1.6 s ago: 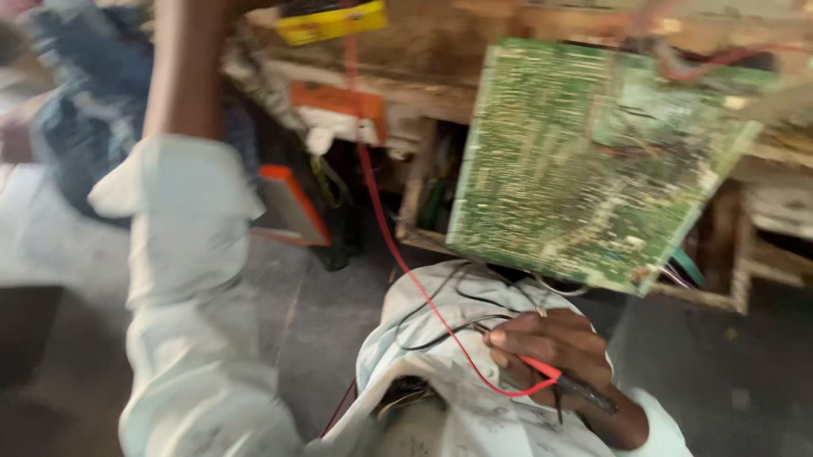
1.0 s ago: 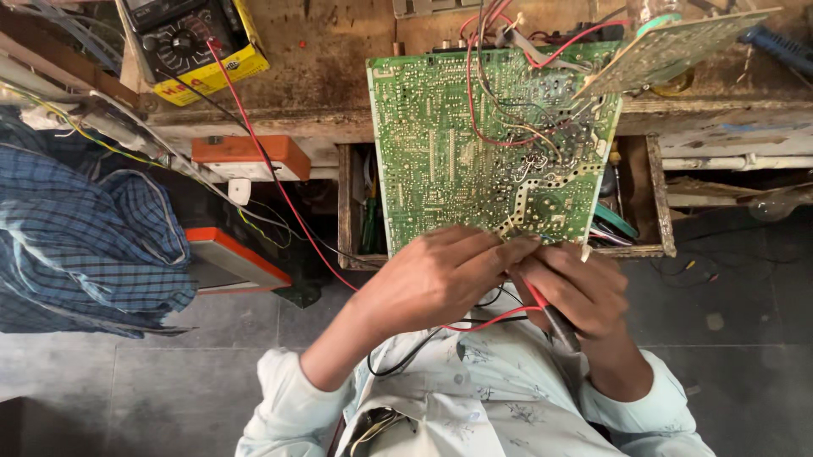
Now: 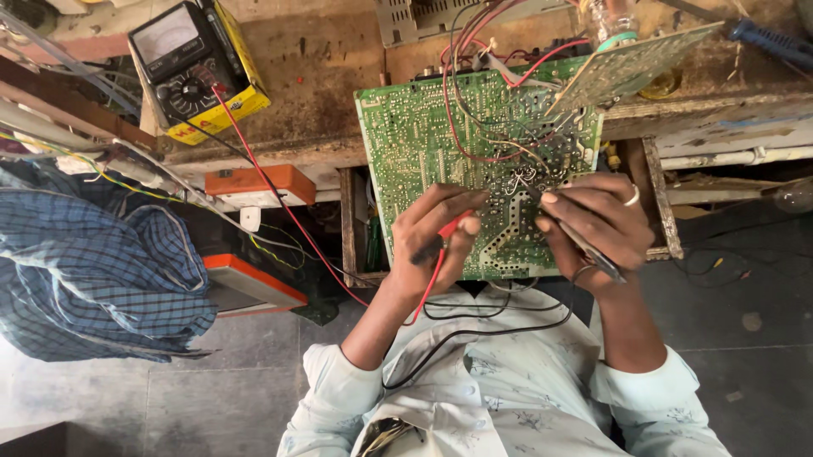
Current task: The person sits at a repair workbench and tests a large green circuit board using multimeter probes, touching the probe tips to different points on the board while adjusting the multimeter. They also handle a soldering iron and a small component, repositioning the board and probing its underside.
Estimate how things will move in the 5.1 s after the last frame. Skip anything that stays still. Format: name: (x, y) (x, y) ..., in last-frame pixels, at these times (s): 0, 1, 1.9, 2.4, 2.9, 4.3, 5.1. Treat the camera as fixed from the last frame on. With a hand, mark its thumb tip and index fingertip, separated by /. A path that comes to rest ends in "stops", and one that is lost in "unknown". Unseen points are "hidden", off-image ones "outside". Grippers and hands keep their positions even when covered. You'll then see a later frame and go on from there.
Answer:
red multimeter probe: (445, 232) (461, 211) (451, 207) (463, 194) (496, 165) stops
black and beige multimeter probe: (584, 246) (569, 231) (557, 231) (576, 227) (602, 197) (610, 196) (611, 197)
left hand: (472, 217)/(482, 192) (486, 196)/(484, 182) (476, 195)/(473, 177) (483, 187)/(490, 171) (518, 166)/(517, 140) (522, 167)/(525, 147) (520, 167)/(524, 145)
right hand: (540, 207)/(548, 194) (526, 202)/(528, 189) (512, 204)/(515, 190) (533, 198)/(533, 186) (566, 176)/(565, 162) stops

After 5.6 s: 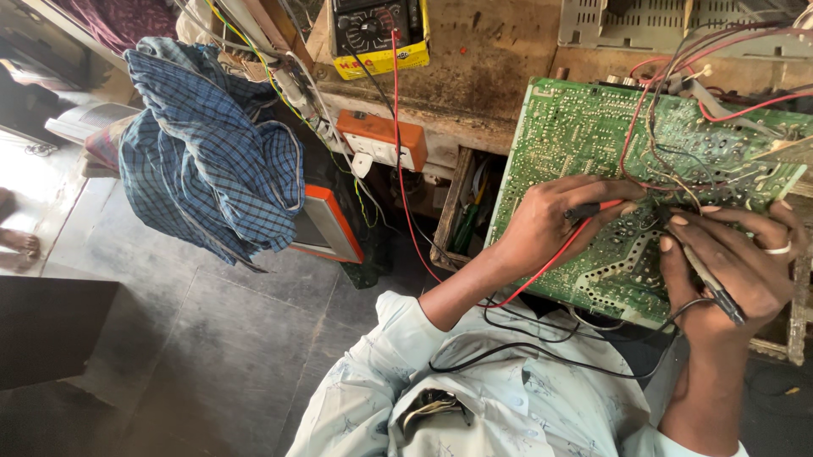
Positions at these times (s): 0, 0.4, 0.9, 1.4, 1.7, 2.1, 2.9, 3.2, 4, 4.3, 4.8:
red multimeter probe: (602, 206) (590, 211) (568, 219) (565, 219) (566, 219) (594, 215) (632, 240) (658, 380) (610, 450) outside outside
black and beige multimeter probe: (708, 278) (697, 279) (700, 289) (700, 288) (701, 288) (707, 278) (749, 309) (705, 412) outside outside outside
left hand: (624, 211)/(638, 191) (610, 214)/(627, 195) (606, 220)/(618, 200) (604, 222)/(616, 204) (603, 222)/(616, 203) (611, 218)/(628, 199) (636, 253)/(649, 225) (620, 354)/(611, 345) (456, 334)/(459, 318) (419, 337)/(442, 320) (379, 308)/(406, 281)
right hand: (671, 243)/(672, 228) (663, 239)/(667, 229) (663, 240)/(672, 227) (661, 237)/(671, 224) (662, 238)/(671, 226) (672, 236)/(673, 227) (679, 274)/(689, 259) (658, 394)/(660, 374) outside/(623, 439) outside outside

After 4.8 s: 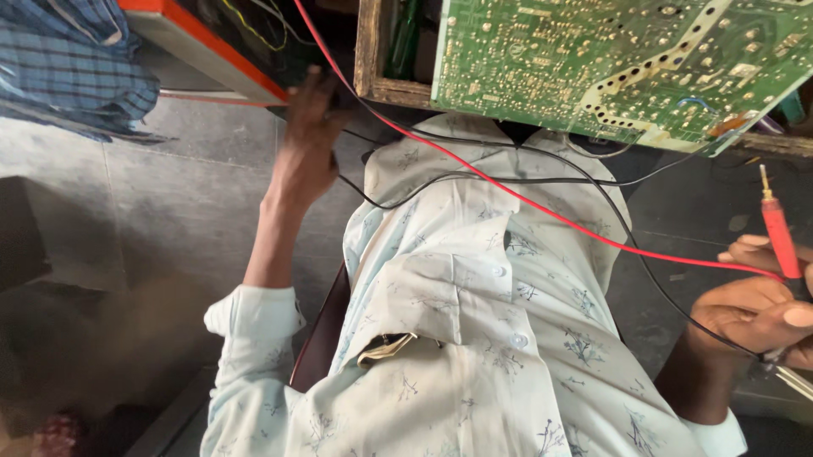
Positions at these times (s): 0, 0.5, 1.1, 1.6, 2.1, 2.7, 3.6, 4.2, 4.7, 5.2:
red multimeter probe: (783, 248) (734, 228) (678, 217) (655, 208) (674, 209) (591, 179) stops
black and beige multimeter probe: (778, 306) (765, 270) (701, 261) (695, 253) (705, 255) (755, 225) (772, 203) (768, 223) (703, 254) (643, 240)
left hand: (321, 147)/(346, 105) (519, 84)/(529, 72) (396, 89)/(393, 73) (451, 105)/(459, 91) (478, 95)/(489, 77) (388, 106)/(383, 103) outside unknown
right hand: (767, 288)/(736, 249) (749, 279)/(761, 233) (685, 260)/(698, 216) (672, 253)/(685, 202) (685, 252)/(703, 199) (730, 193)/(737, 188) (757, 175)/(775, 154) (750, 197)/(773, 170) (670, 249)/(694, 207) (603, 211)/(616, 198)

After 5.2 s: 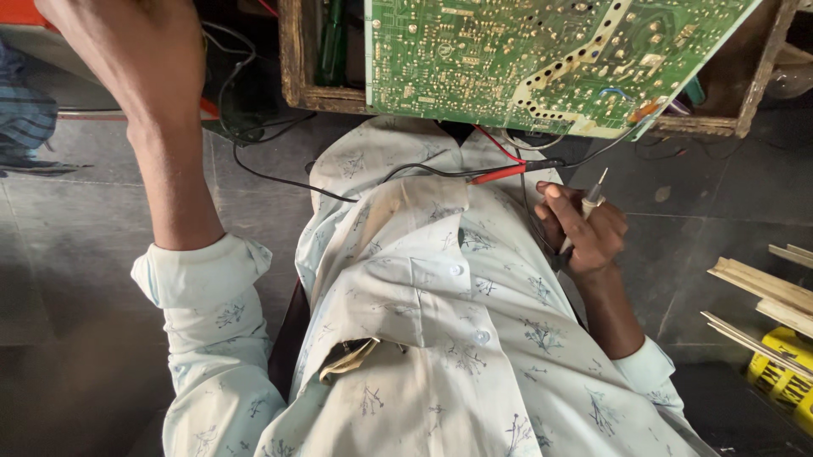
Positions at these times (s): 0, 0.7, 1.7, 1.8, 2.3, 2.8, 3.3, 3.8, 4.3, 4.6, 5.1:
red multimeter probe: (511, 171) (511, 171) (497, 184) (495, 189) (496, 178) (423, 253) (146, 331) (409, 268) (247, 234) (224, 223) (210, 203)
black and beige multimeter probe: (578, 225) (542, 196) (544, 211) (544, 211) (551, 224) (640, 230) (636, 311) (698, 358) (765, 268) (783, 254) (812, 246)
left hand: outside/(134, 7) outside (399, 182)/(398, 172) (459, 195)/(452, 183) (477, 192)/(472, 182) (397, 225)/(410, 213) (299, 281)/(259, 251) (437, 269)/(448, 242) (322, 222)/(312, 208) (308, 205)/(305, 195) (307, 176)/(299, 176)
right hand: (541, 201)/(550, 187) (518, 191)/(514, 154) (507, 199)/(510, 176) (508, 199)/(510, 175) (514, 214)/(522, 192) (628, 253)/(636, 163) (553, 284)/(539, 263) (672, 379)/(641, 346) (752, 290)/(716, 242) (776, 274)/(745, 228) (785, 256)/(799, 217)

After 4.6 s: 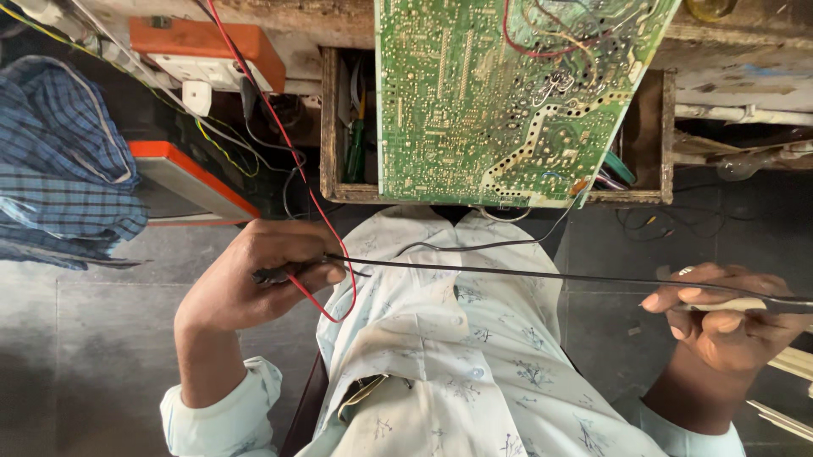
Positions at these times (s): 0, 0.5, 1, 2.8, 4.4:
red multimeter probe: (290, 270) (283, 256) (276, 239) outside (274, 54)
black and beige multimeter probe: (733, 305) (763, 299) (790, 279) hidden outside
left hand: (333, 281)/(331, 274) (333, 258)/(327, 259) (327, 237)/(351, 216) outside (346, 54)/(370, 16)
right hand: (732, 322)/(698, 286) (744, 310)/(745, 275) (769, 284)/(782, 264) unknown

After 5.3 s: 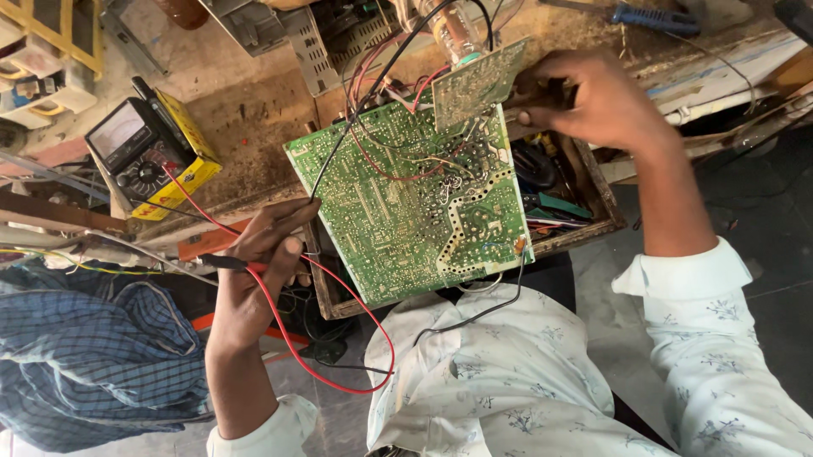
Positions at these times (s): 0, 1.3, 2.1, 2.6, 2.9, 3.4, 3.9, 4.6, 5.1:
red multimeter probe: (254, 265) (237, 353) (485, 325) (537, 311) (530, 300) (481, 355) (469, 363) (498, 368) (569, 375)
black and beige multimeter probe: (533, 102) hidden (574, 328) (562, 309) (550, 328) (501, 358) (493, 370) (525, 376) (587, 392)
left hand: (299, 241)/(313, 208) (295, 345)/(323, 329) (478, 342)/(481, 333) (454, 329)/(457, 314) (218, 282)/(219, 273) (320, 277)/(292, 280) (329, 280)/(327, 284) (351, 316)/(353, 303) (336, 360)/(337, 336)
right hand: (529, 117)/(525, 84) (690, 317)/(665, 301) (557, 333)/(544, 309) (545, 328)/(533, 305) (536, 317)/(527, 298) (492, 378)/(476, 359) (488, 396)/(467, 368) (539, 389)/(492, 381) (581, 406)/(558, 376)

